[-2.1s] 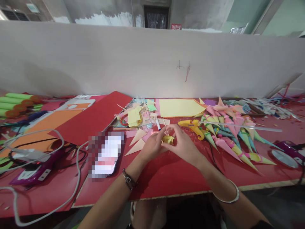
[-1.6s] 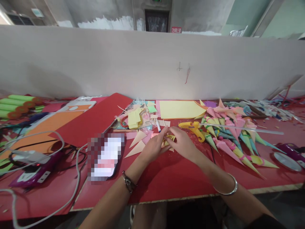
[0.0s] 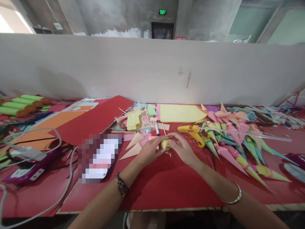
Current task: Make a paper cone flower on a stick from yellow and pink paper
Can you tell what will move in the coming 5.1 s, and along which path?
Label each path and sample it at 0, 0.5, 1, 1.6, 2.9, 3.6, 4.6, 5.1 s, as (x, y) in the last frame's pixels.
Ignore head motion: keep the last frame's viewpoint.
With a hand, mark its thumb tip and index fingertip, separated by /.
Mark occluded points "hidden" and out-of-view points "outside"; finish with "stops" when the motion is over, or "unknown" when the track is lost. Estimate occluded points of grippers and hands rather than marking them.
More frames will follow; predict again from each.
rolled yellow paper: (166, 144) (168, 142) (169, 140) (171, 141) (175, 138) (178, 134) (174, 141) (173, 141)
pale pink paper cone: hidden (166, 154) (166, 154) (166, 154) (166, 154) (167, 148) (162, 145) (162, 146)
left hand: (168, 148)/(169, 139) (168, 146)/(167, 139) (168, 146)/(168, 140) (170, 147)/(169, 139) (153, 135)/(150, 123) (166, 149)/(168, 141) (167, 148)/(164, 144) (169, 151)/(164, 146)
right hand: (169, 141)/(167, 138) (170, 144)/(167, 141) (171, 143)/(170, 138) (171, 141)/(170, 136) (173, 140)/(174, 135) (176, 136)/(177, 131) (174, 142)/(173, 139) (173, 141)/(172, 139)

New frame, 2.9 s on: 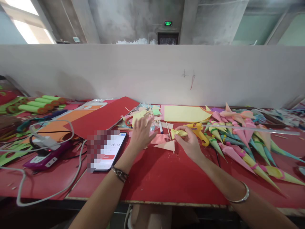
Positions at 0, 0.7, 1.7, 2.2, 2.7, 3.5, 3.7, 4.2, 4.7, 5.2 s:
pale pink paper cone: (167, 146) (170, 143) (165, 138) (165, 139) (165, 140) (168, 137) (169, 134) (166, 133) (160, 142) (167, 166)
left hand: (156, 131)/(154, 119) (170, 146)/(171, 139) (170, 144)/(167, 140) (172, 146)/(167, 142) (172, 147)/(168, 142) (168, 143)/(163, 145) (165, 138)/(160, 145) (156, 137)/(152, 139) (146, 138)/(149, 135) (160, 138)/(166, 129)
right hand: (176, 135)/(176, 131) (179, 131)/(179, 127) (177, 136)/(176, 133) (176, 135)/(175, 134) (174, 138)/(174, 136) (179, 133)/(178, 131) (181, 132)/(180, 129) (183, 129)/(183, 128) (182, 130)/(182, 130) (174, 136)/(174, 136)

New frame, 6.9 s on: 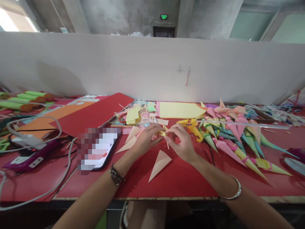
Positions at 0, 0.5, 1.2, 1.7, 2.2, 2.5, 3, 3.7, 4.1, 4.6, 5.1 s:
left hand: (164, 137)/(165, 134) (157, 132)/(164, 134) (164, 140)/(163, 132) (158, 131)/(161, 134) (161, 138)/(164, 136) (164, 141)/(165, 138) (163, 140)/(164, 134) stops
right hand: (166, 136)/(165, 135) (168, 136)/(164, 135) (169, 135)/(165, 136) (170, 134)/(166, 134) (170, 134)/(165, 135) (170, 134)/(166, 134) (168, 136)/(165, 136) (165, 139)/(164, 135) (165, 139)/(165, 135) (165, 139)/(161, 131) (167, 139)/(161, 130)

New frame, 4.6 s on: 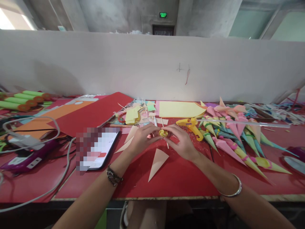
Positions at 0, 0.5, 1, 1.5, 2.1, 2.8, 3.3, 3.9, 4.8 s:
left hand: (162, 138)/(162, 133) (163, 138)/(165, 130) (163, 136)/(166, 134) (141, 123)/(137, 120) (151, 127)/(150, 115) (163, 138)/(163, 136) (161, 137)/(163, 130) (161, 137)/(162, 132) (162, 134)/(164, 129)

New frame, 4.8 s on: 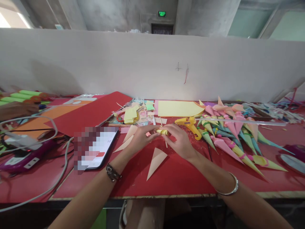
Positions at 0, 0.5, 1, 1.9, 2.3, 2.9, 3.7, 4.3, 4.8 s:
left hand: (161, 133)/(163, 128) (161, 132)/(160, 129) (163, 136)/(161, 131) (162, 133)/(162, 129) (162, 134)/(165, 131) (165, 137)/(167, 130) (165, 138)/(166, 130) (160, 137)/(167, 132) (162, 134)/(165, 131)
right hand: (163, 135)/(159, 130) (166, 134)/(160, 126) (167, 134)/(159, 127) (166, 131)/(163, 128) (166, 131)/(165, 130) (167, 128)/(167, 128) (167, 128)/(166, 129) (167, 128)/(165, 130) (165, 131)/(163, 129)

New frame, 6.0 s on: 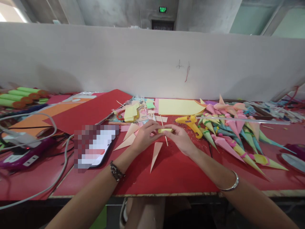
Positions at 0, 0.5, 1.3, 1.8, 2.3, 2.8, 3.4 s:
rolled yellow paper: (164, 130) (166, 129) (165, 129) (165, 129) (168, 129) (171, 130) (170, 126)
pale pink paper cone: (156, 154) (156, 154) (156, 154) (156, 154) (156, 154) (162, 159) (160, 139)
left hand: (164, 134)/(165, 129) (163, 132)/(164, 128) (164, 133)/(163, 131) (163, 132)/(165, 124) (158, 130)/(159, 124) (171, 169)/(163, 151) (161, 145)/(165, 129)
right hand: (164, 132)/(162, 128) (166, 129)/(165, 126) (165, 130)/(164, 128) (168, 128)/(167, 126) (172, 127)/(171, 126) (175, 128)/(173, 126) (175, 125)/(174, 123)

